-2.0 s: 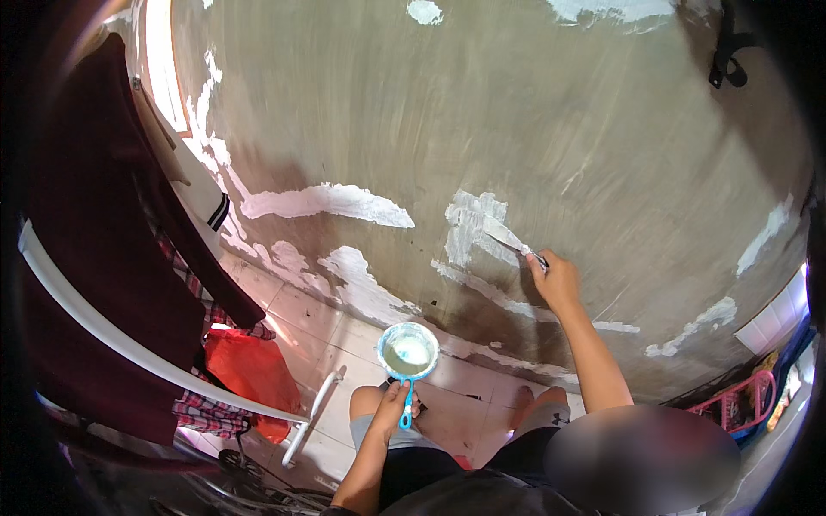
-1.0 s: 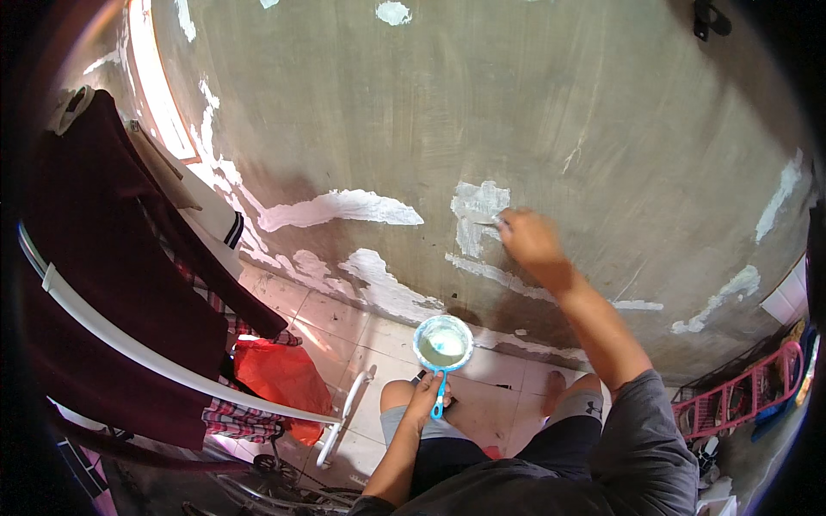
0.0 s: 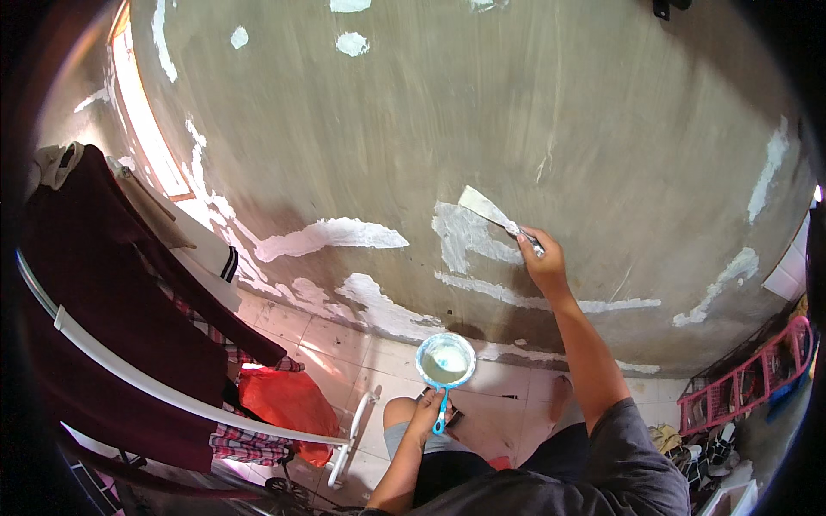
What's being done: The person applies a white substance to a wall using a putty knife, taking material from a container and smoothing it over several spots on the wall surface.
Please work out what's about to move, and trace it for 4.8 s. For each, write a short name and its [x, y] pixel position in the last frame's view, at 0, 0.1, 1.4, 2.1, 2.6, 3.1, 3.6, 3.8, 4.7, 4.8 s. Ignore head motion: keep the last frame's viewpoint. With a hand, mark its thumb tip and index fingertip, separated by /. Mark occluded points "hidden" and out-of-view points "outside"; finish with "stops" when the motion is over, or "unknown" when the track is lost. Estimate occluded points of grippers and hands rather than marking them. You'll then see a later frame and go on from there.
putty knife with dark handle: [501, 218] [510, 221] [443, 180] [443, 150] [461, 172] [423, 162] [419, 176] [423, 158] [431, 193] [414, 169]
right hand: [522, 238]/[523, 231] [530, 242]/[532, 236] [461, 201]/[467, 202] [484, 177]/[462, 152] [500, 212]/[480, 185] [432, 207]/[429, 170] [422, 231]/[425, 194] [424, 207]/[428, 173] [428, 239]/[433, 205] [417, 222]/[420, 187]

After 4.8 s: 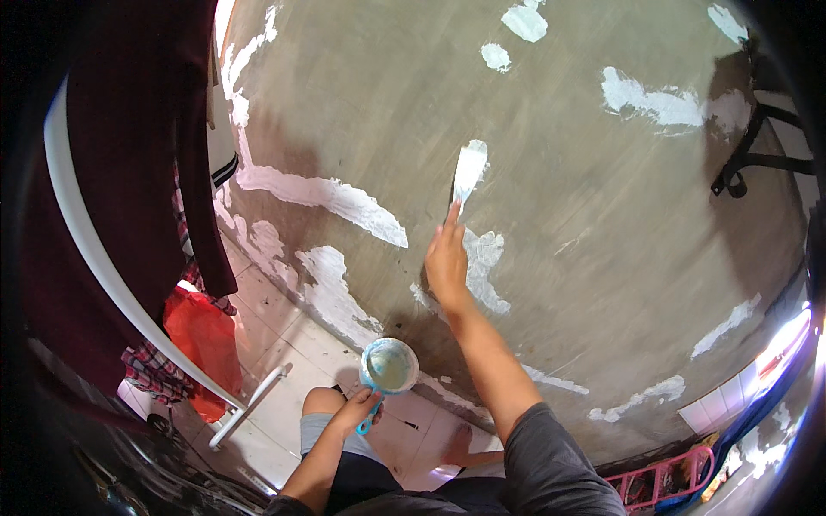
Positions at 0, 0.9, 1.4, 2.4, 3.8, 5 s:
putty knife with dark handle: [463, 186] [456, 220] [466, 204] [451, 216] [466, 206] [474, 195]
right hand: [437, 232]/[459, 203] [438, 256]/[455, 231] [442, 244]/[462, 218] [438, 257]/[450, 230] [443, 251]/[462, 224] [457, 241]/[473, 211]

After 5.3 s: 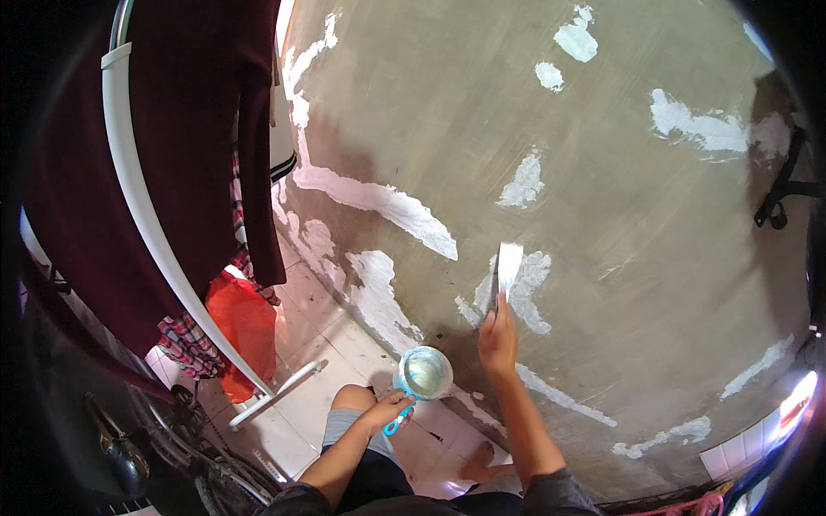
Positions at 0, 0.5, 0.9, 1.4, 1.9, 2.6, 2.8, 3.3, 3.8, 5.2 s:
blue plastic dipper of putty: [425, 374] [438, 387] [436, 393] [441, 400] [443, 399] [435, 385] [434, 381] [431, 373] stops
putty knife with dark handle: [505, 283] [477, 406] [468, 414] [464, 409] [458, 412] [472, 409] [463, 408] [490, 363] [538, 217] [560, 185]
left hand: [413, 397]/[411, 406] [422, 412]/[416, 419] [414, 419]/[410, 422] [418, 423]/[411, 426] [418, 424]/[412, 425] [416, 412]/[410, 418] [417, 408]/[412, 415] [416, 402]/[412, 411] stops
right hand: [490, 316]/[504, 293] [481, 428]/[488, 421] [475, 424]/[481, 420] [465, 413]/[471, 407] [457, 420]/[462, 412] [491, 412]/[485, 414] [488, 422]/[480, 421] [502, 386]/[499, 384] [548, 244]/[540, 247] [573, 209]/[567, 215]

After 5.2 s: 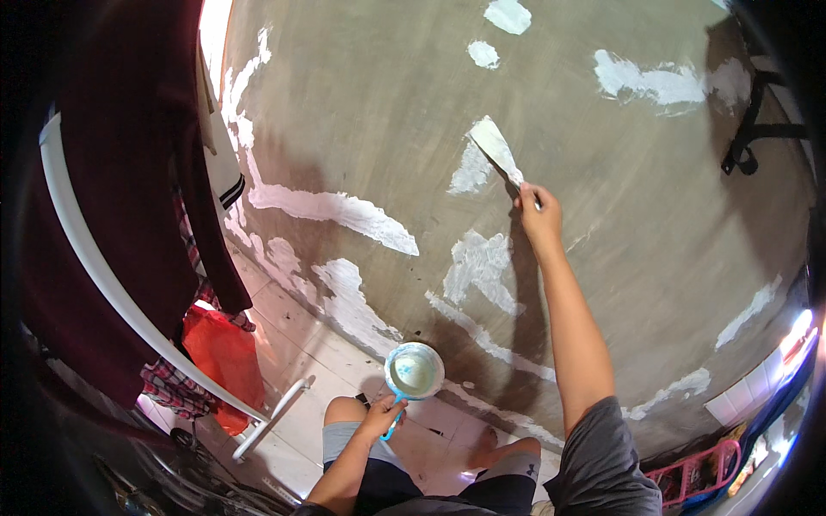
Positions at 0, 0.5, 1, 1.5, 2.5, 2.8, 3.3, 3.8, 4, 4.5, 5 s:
putty knife with dark handle: [507, 164] [509, 164] [495, 176] [510, 179] [497, 227] [483, 223] [482, 239] [479, 216] [481, 215] [489, 222] [475, 220]
right hand: [524, 187]/[520, 193] [525, 188]/[523, 193] [509, 194]/[507, 199] [520, 203]/[515, 212] [505, 248]/[504, 251] [493, 246]/[493, 248] [492, 261]/[493, 263] [504, 250]/[495, 223] [509, 252]/[498, 225] [506, 259]/[501, 234] [486, 260]/[487, 236]

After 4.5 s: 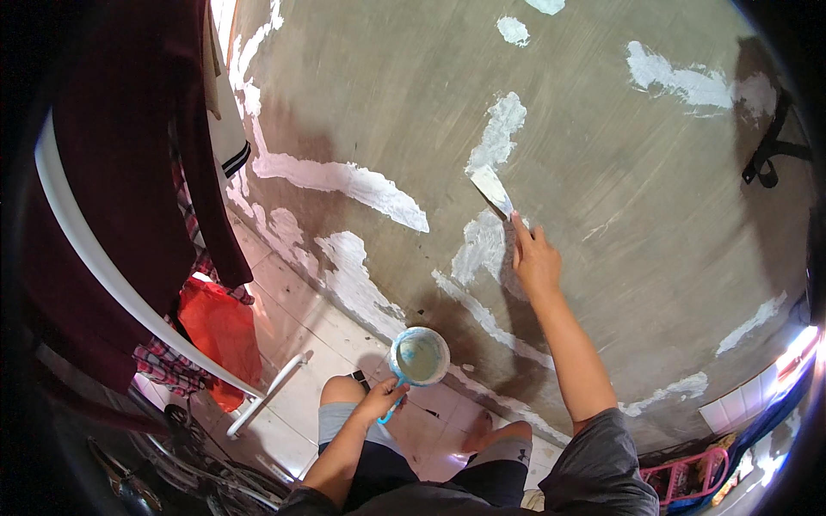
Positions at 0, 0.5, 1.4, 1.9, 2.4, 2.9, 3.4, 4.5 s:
blue plastic dipper of putty: [419, 357] [419, 359] [404, 356] [398, 350] [396, 350] [383, 330] [394, 350] [416, 385]
putty knife with dark handle: [503, 203] [489, 200] [486, 302] [485, 403] [505, 440] [496, 429] [479, 422] [429, 399]
left hand: [407, 387]/[405, 394] [406, 386]/[404, 393] [394, 383]/[391, 392] [387, 378]/[385, 389] [393, 376]/[391, 384] [376, 353]/[370, 363] [378, 374]/[373, 382] [392, 405]/[386, 401]
right hand: [519, 242]/[515, 216] [498, 241]/[501, 217] [482, 333]/[497, 313] [488, 426]/[495, 419] [506, 450]/[510, 441] [498, 442]/[503, 435] [481, 428]/[486, 422] [427, 404]/[431, 403]

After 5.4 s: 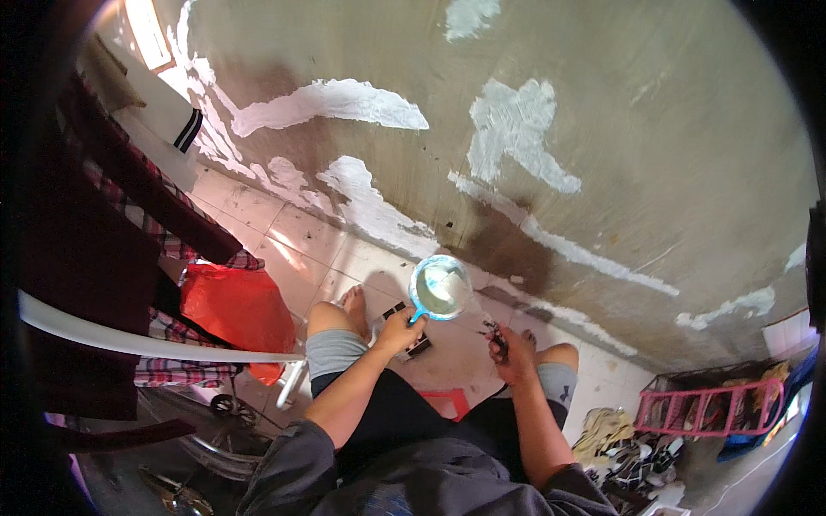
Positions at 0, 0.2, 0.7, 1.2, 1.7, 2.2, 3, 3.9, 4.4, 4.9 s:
blue plastic dipper of putty: [440, 288] [437, 281] [432, 271] [431, 269] [430, 268] [433, 267] [429, 266] [432, 268] [435, 268] [439, 270]
putty knife with dark handle: [484, 320] [490, 296] [493, 164] [469, 128] [473, 121] [487, 126] [502, 84] [523, 100] [542, 97] [544, 90]
left hand: [426, 318]/[422, 323] [426, 309]/[422, 317] [426, 301]/[422, 312] [426, 298]/[424, 307] [424, 297]/[423, 307] [427, 296]/[426, 306] [425, 296]/[422, 307] [426, 296]/[425, 307] stops
right hand: [505, 323]/[496, 329] [506, 314]/[494, 316] [509, 195]/[505, 182] [491, 157]/[491, 138] [494, 151]/[498, 135] [504, 159]/[509, 141] [523, 117]/[526, 97] [534, 128]/[541, 108] [550, 129]/[559, 113] [551, 127]/[561, 111]

